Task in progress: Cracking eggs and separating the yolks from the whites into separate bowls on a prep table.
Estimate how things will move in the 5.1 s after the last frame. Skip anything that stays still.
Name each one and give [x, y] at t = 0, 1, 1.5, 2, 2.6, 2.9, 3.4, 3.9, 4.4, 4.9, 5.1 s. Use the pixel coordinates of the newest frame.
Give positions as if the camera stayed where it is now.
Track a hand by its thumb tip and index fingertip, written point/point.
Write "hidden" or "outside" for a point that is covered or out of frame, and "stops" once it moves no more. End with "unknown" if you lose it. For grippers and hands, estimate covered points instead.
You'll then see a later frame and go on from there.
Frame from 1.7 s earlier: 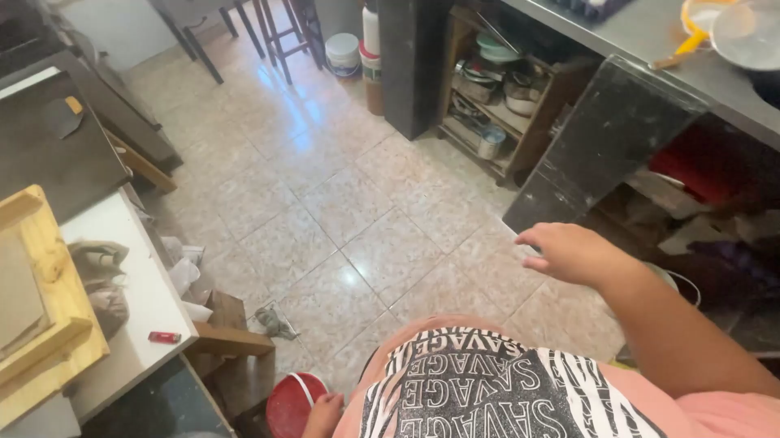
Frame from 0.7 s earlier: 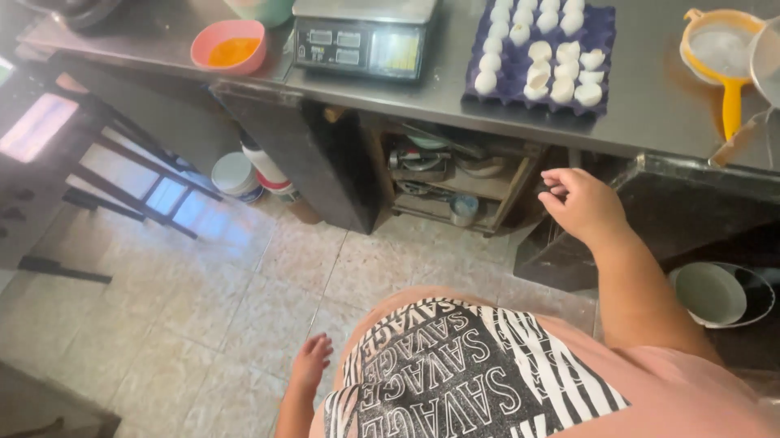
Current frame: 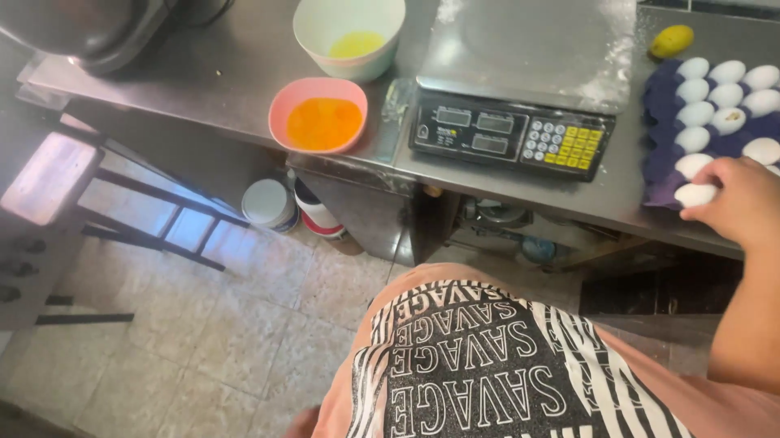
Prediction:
white egg: [696, 195] [405, 82] [380, 54] [388, 44] [361, 16] [359, 14] [361, 17] [361, 14] stops
left hand: [301, 388]/[304, 390] [316, 76]/[312, 43] [325, 70]/[316, 61] [323, 69]/[316, 51] [347, 10]/[358, 7] [348, 15]/[355, 9] [349, 16]/[358, 16] [350, 12]/[359, 11] [352, 3]/[357, 9] outside outside
right hand: [681, 214]/[701, 185] [401, 98]/[408, 63] [380, 71]/[385, 37] [387, 55]/[397, 22] [367, 19]/[376, 14] [355, 21]/[370, 8] [361, 27]/[373, 16] [363, 20]/[372, 16] [366, 18]/[372, 16] [369, 18]/[376, 13] [367, 19]/[373, 8]

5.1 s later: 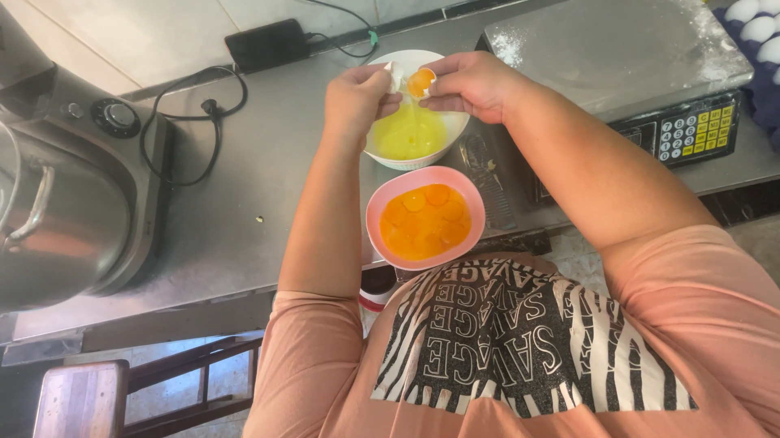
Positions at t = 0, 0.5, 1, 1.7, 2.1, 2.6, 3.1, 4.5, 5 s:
white egg: [419, 83] [424, 77] [427, 65] [418, 72] [412, 80] [410, 79] [418, 53] [427, 90] [435, 84]
left hand: [380, 78]/[390, 72] [364, 96]/[371, 73] [373, 106]/[383, 85] [395, 102]/[389, 76] [401, 103]/[392, 80] [401, 106]/[393, 83] [402, 106]/[394, 82] [384, 97]/[383, 67] [385, 92]/[382, 62]
right hand: [428, 91]/[418, 76] [431, 91]/[426, 62] [433, 79]/[429, 47] [426, 82]/[422, 51] [417, 91]/[413, 59] [423, 91]/[405, 59] [438, 64]/[410, 41] [429, 108]/[441, 82] [436, 100]/[448, 70]

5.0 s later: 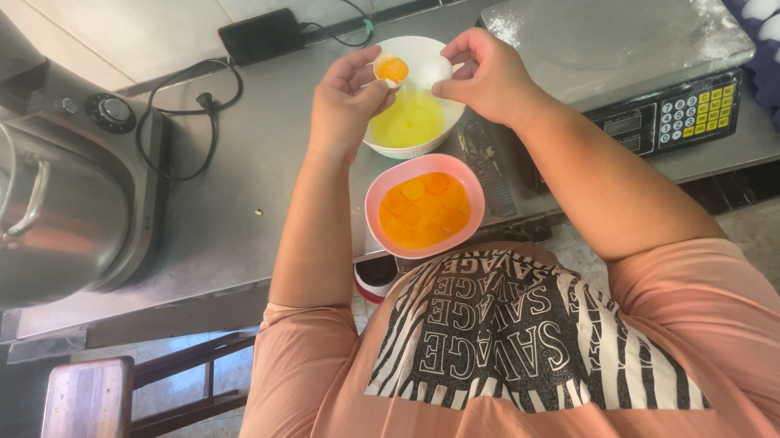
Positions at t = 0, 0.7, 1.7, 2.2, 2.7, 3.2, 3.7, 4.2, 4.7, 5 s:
white egg: [433, 73] [476, 170] [720, 136] outside hidden hidden hidden hidden hidden hidden
white egg: hidden hidden outside outside outside outside [660, 99] [470, 116] [462, 108] [444, 92]
left hand: [383, 83]/[379, 53] [398, 195]/[415, 171] [546, 239]/[542, 198] [516, 210]/[506, 202] [522, 205]/[513, 204] [527, 216]/[525, 210] [425, 219]/[423, 205] [388, 155]/[383, 151] [388, 151]/[380, 150] [401, 126]/[391, 96]
right hand: [434, 90]/[446, 59] [474, 187]/[482, 151] [704, 151]/[730, 119] outside outside outside [656, 111]/[676, 77] [475, 130]/[474, 93] [466, 121]/[467, 84] [450, 90]/[444, 74]

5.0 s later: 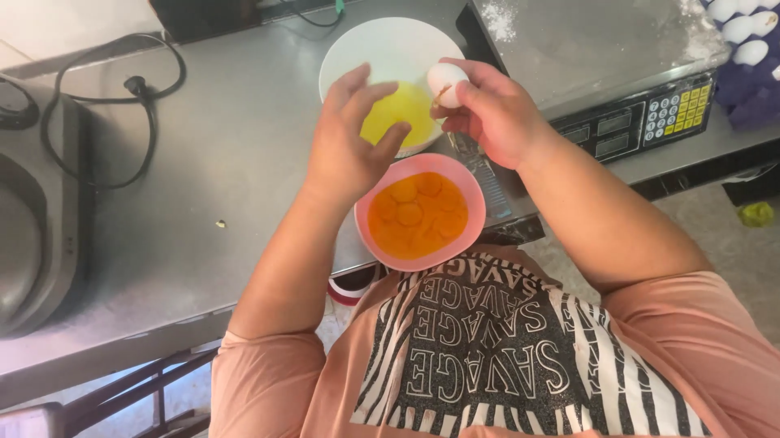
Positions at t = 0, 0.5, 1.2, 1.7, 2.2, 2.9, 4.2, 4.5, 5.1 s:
white egg: [447, 84] [411, 63] [419, 62] [422, 54] [432, 42] [446, 43] [429, 53] [429, 49] [446, 133]
left hand: [402, 123]/[392, 88] [415, 68]/[405, 50] [414, 62]/[408, 56] [407, 39]/[402, 35] [390, 76]/[381, 60] [390, 95]/[387, 58] [420, 133]/[410, 36] [418, 126]/[390, 43] [356, 119]/[332, 73]
right hand: [457, 82]/[445, 63] [420, 81]/[419, 49] [424, 74]/[417, 49] [433, 57]/[423, 49] [446, 48]/[429, 42] [457, 26]/[437, 40] [438, 41]/[420, 42] [440, 39]/[423, 40] [457, 125]/[442, 114]

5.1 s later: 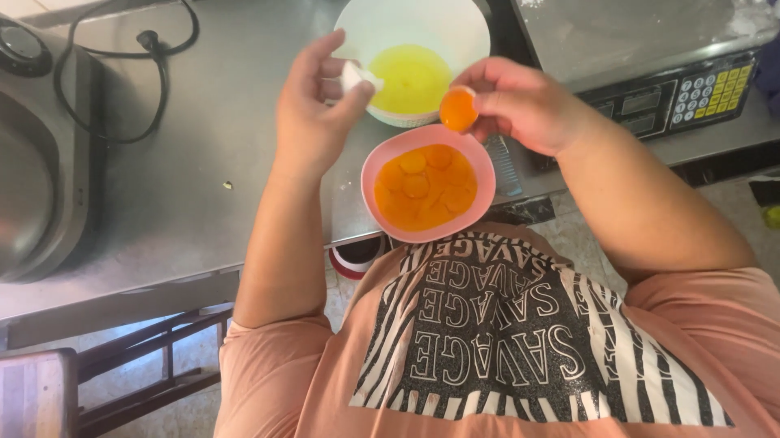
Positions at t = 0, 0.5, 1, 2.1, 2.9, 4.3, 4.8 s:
white egg: [459, 107] [479, 133] [581, 146] outside hidden hidden hidden
white egg: outside outside outside outside outside [540, 64] [494, 66]
left hand: [366, 86]/[343, 36] [429, 153]/[414, 114] [564, 202]/[564, 145] [511, 197]/[525, 199] [518, 197]/[531, 199] [363, 92]/[351, 49] [368, 108]/[355, 102]
right hand: [471, 99]/[457, 87] [476, 160]/[485, 117] [578, 167]/[574, 120] outside outside [550, 72]/[542, 45] [498, 83]/[500, 37]

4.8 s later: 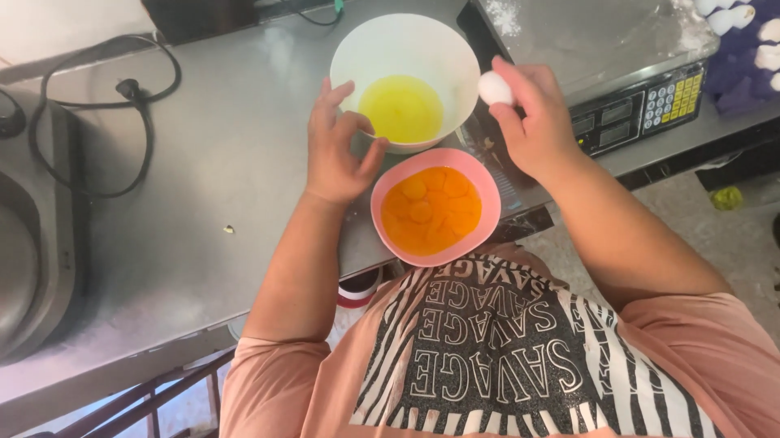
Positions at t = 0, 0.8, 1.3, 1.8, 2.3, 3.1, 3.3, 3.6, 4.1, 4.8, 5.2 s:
white egg: [496, 89] [497, 78] [469, 75] [420, 67] [403, 61] [405, 66] [403, 64] [411, 52] [432, 24] [427, 24] [426, 19]
left hand: [379, 136]/[366, 132] [378, 136]/[364, 131] [365, 122]/[362, 110] [413, 61]/[419, 44] [403, 61]/[398, 52] [395, 59]/[394, 64] [383, 51]/[391, 52] [374, 40]/[384, 26] [392, 59]/[402, 29] [404, 58]/[409, 26] [402, 57]/[403, 22]
right hand: [499, 103]/[498, 62] [494, 98]/[497, 58] [484, 70]/[470, 60] [425, 51]/[414, 62] [415, 72]/[405, 51] [415, 68]/[404, 62] [421, 67]/[403, 59] [424, 62]/[408, 44] [434, 42]/[433, 4] [429, 46]/[428, 3] [438, 37]/[432, 1]

